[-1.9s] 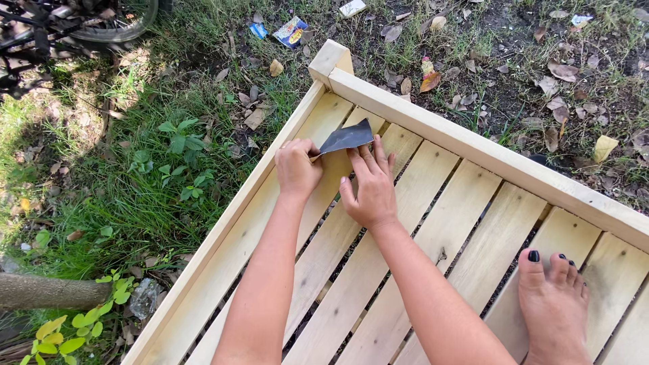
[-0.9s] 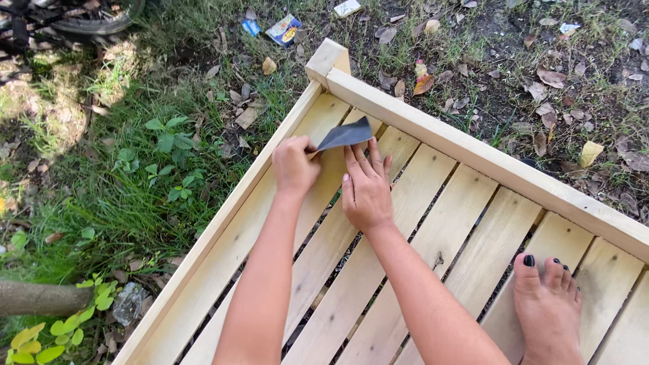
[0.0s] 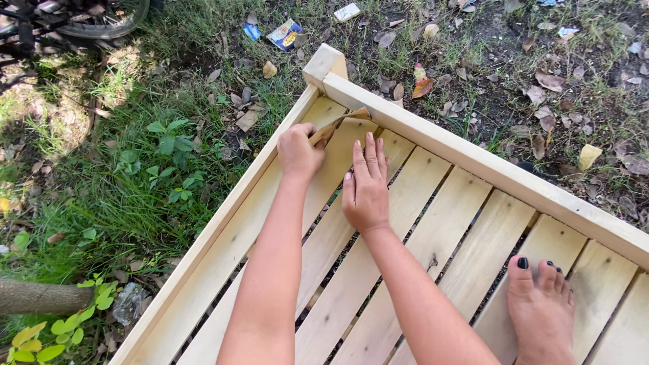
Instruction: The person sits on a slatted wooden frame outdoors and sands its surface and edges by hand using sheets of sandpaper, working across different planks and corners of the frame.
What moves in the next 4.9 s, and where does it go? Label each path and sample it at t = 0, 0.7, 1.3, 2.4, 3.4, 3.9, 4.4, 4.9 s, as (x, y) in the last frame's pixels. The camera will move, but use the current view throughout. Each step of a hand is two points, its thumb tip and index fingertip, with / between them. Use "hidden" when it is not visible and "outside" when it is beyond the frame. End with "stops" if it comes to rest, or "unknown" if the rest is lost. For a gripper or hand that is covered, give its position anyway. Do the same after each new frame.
sandpaper sheet, dark grit with tan backing: (335, 126) (235, 204) (279, 161) (253, 247) (286, 209) (258, 230) (264, 211) (262, 215)
left hand: (324, 136)/(316, 135) (261, 216)/(251, 214) (187, 290)/(179, 279) (161, 340)/(153, 337) (215, 276)/(209, 261) (220, 274)/(212, 263) stops
right hand: (351, 174)/(358, 141) (352, 151)/(362, 131) (300, 171)/(281, 151) (245, 266)/(229, 245) (297, 225)/(260, 217) (265, 254)/(238, 237) (272, 235)/(250, 192) (268, 232)/(255, 196)

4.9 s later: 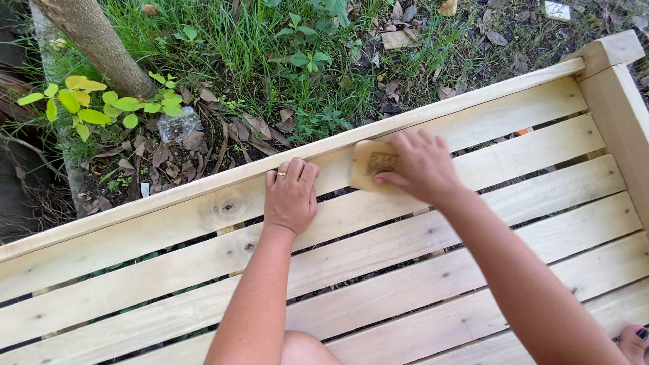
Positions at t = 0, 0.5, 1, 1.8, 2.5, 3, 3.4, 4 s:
sandpaper sheet, dark grit with tan backing: (386, 164) (358, 175) (359, 177) (358, 175) (498, 139) (419, 166) (444, 165) (409, 181)
right hand: (379, 182)/(394, 144) (355, 191)/(367, 159) (358, 188)/(369, 163) (355, 187)/(365, 162) (471, 155)/(491, 100) (425, 190)/(399, 140) (415, 174)/(390, 160) (391, 190)/(376, 182)

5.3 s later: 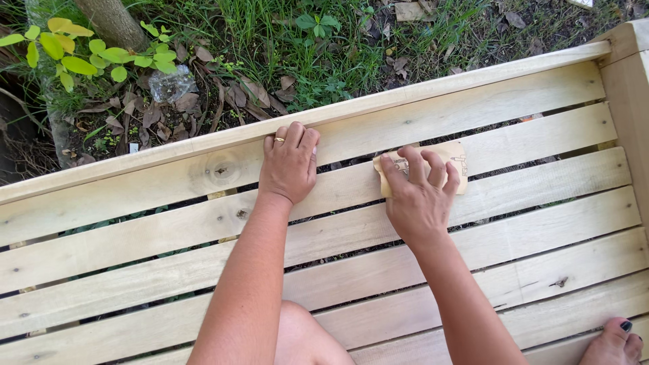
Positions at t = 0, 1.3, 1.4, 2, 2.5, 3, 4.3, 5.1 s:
sandpaper sheet, dark grit with tan backing: (421, 170) (415, 175) (416, 177) (415, 179) (431, 176) (417, 168) (408, 182) (359, 202)
right hand: (398, 184)/(382, 162) (389, 194)/(378, 165) (391, 191)/(380, 164) (395, 185)/(384, 160) (390, 194)/(384, 163) (390, 187)/(377, 165) (397, 188)/(381, 165) (352, 222)/(338, 194)

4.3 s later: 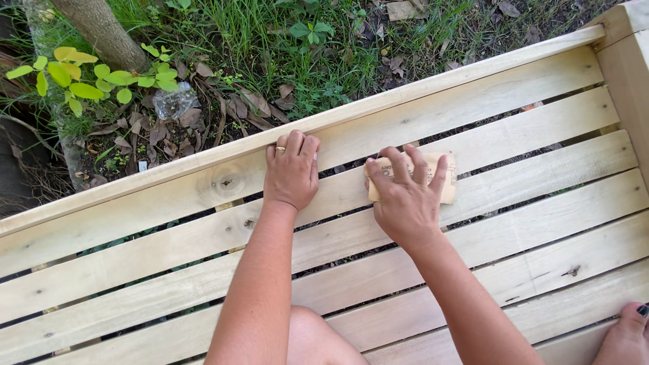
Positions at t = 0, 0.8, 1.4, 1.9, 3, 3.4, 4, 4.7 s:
sandpaper sheet, dark grit with tan backing: (411, 178) (363, 202) (454, 178) (472, 153) (466, 185) (495, 193) (442, 268) (524, 265)
left hand: (315, 158)/(317, 148) (311, 161)/(314, 147) (311, 158)/(313, 147) (310, 160)/(312, 150) (310, 157)/(311, 150) (307, 156)/(310, 149) (310, 161)/(313, 152) (428, 203)/(439, 166)
right hand: (400, 185)/(382, 163) (358, 223)/(341, 196) (402, 187)/(404, 154) (473, 148)/(487, 127) (428, 173)/(437, 146) (454, 187)/(446, 173) (418, 274)/(410, 241) (487, 247)/(507, 218)

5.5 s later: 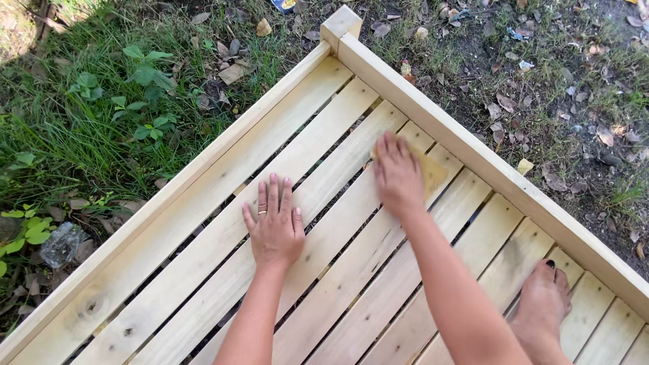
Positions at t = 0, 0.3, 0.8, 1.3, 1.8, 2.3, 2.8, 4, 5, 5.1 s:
sandpaper sheet, dark grit with tan backing: (412, 167) (415, 235) (440, 123) (590, 259) (602, 282) (493, 270) (508, 261) outside (503, 312) outside
left hand: (295, 211)/(286, 180) (296, 208)/(285, 176) (291, 209)/(282, 179) (270, 203)/(262, 173) (421, 223)/(422, 191) (421, 228)/(421, 194) (420, 228)/(422, 196) (429, 234)/(433, 200) (416, 259)/(416, 222) (417, 260)/(417, 223)
right hand: (377, 163)/(382, 138) (380, 240)/(383, 210) (444, 134)/(443, 104) (550, 238)/(574, 224) (564, 264)/(588, 245) (463, 269)/(478, 246) (475, 263)/(488, 246) outside/(480, 351) (471, 316)/(488, 289) outside/(469, 362)

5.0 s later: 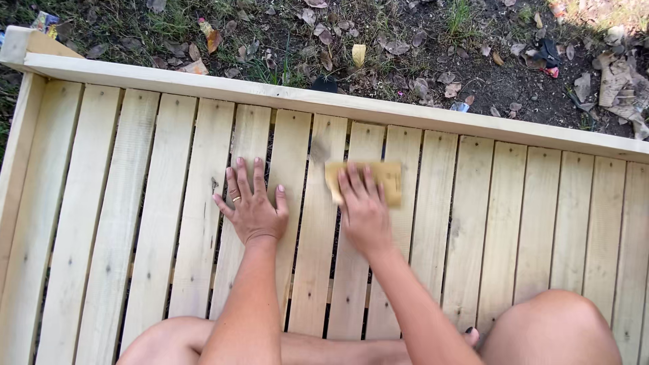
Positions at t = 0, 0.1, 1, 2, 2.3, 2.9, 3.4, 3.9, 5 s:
sandpaper sheet, dark grit with tan backing: (364, 184) (378, 252) (395, 157) (396, 150) (383, 241) (352, 232) (352, 245) (360, 234) (353, 198)
right hand: (344, 203)/(343, 174) (364, 273)/(357, 240) (369, 171)/(378, 144) (371, 160)/(377, 136) (365, 258)/(361, 227) (331, 253)/(317, 223) (334, 271)/(319, 240) (342, 260)/(329, 228) (331, 222)/(322, 191)

